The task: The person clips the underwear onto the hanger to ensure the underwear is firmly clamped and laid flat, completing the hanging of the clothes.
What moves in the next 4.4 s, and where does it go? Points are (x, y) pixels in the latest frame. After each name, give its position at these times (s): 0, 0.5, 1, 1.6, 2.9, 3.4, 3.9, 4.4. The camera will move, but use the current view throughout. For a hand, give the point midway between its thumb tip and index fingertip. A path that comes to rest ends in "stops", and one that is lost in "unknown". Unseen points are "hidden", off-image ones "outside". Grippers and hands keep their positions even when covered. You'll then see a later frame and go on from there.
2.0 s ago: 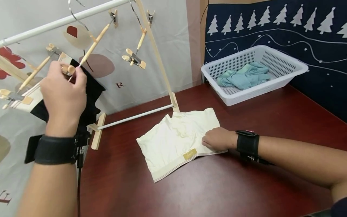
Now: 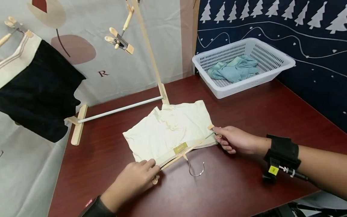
cream boxer briefs: (170, 131) (170, 131) (170, 131) (171, 122) (164, 127) (164, 128) (164, 128) (169, 133)
wooden clip hanger: (183, 154) (190, 161) (189, 165) (189, 165) (187, 166) (185, 163) stops
left hand: (157, 174) (165, 186) (194, 141) (216, 139) (210, 134) (210, 134) (209, 134) (180, 134)
right hand: (218, 136) (223, 145) (223, 149) (224, 150) (221, 149) (217, 147) (217, 146) (191, 157)

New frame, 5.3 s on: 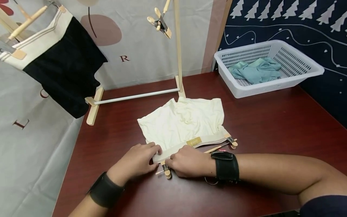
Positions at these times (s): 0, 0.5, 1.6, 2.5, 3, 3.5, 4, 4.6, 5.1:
cream boxer briefs: (183, 125) (183, 123) (183, 122) (180, 128) (184, 123) (186, 121) (170, 125) (80, 65) (84, 64)
wooden clip hanger: (207, 152) (206, 150) (198, 150) (199, 151) (200, 151) (198, 148) (157, 112) (52, 15) (50, 17)
left hand: (158, 161) (156, 157) (158, 155) (164, 160) (173, 161) (170, 155) (128, 139) (31, 59) (22, 37)
right hand: (176, 167) (171, 165) (167, 156) (177, 114) (174, 38) (175, 42) stops

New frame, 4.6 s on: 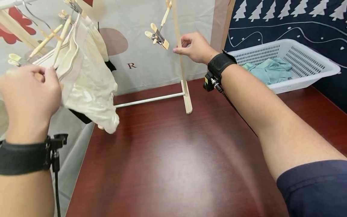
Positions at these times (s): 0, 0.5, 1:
left hand: (47, 73) (40, 55) (44, 40)

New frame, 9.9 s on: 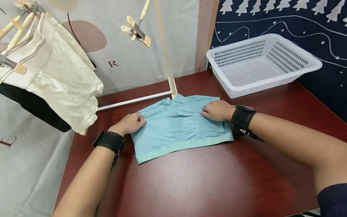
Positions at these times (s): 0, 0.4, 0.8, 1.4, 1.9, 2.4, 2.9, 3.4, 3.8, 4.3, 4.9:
wooden clip hanger: (145, 9) (145, 9) (145, 9) (145, 9) (143, 4) (109, 1) (99, 54) (162, 106) (183, 126) (192, 153) (193, 157)
right hand: (207, 115) (175, 70) (162, 45) (164, 47) (165, 48) (166, 47) (167, 42) (193, 80) (219, 105) (235, 145) (234, 150)

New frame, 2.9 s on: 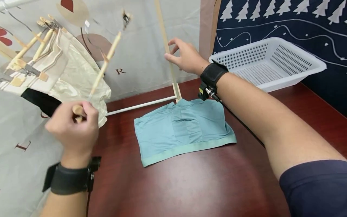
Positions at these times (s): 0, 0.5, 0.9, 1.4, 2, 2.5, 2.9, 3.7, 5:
teal boxer briefs: (183, 129) (183, 129) (183, 129) (183, 129) (183, 129) (183, 129) (180, 119) (176, 118) (173, 119)
wooden clip hanger: (107, 61) (164, 108) (185, 128) (195, 155) (195, 159) (193, 163) (192, 164) (193, 164) (194, 160)
left hand: (83, 106) (133, 139) (151, 150) (164, 168) (168, 174) (220, 135) (235, 141) (228, 133) (228, 132)
right hand: (168, 49) (194, 84) (219, 107) (236, 146) (235, 151) (233, 161) (232, 161) (233, 159) (234, 150)

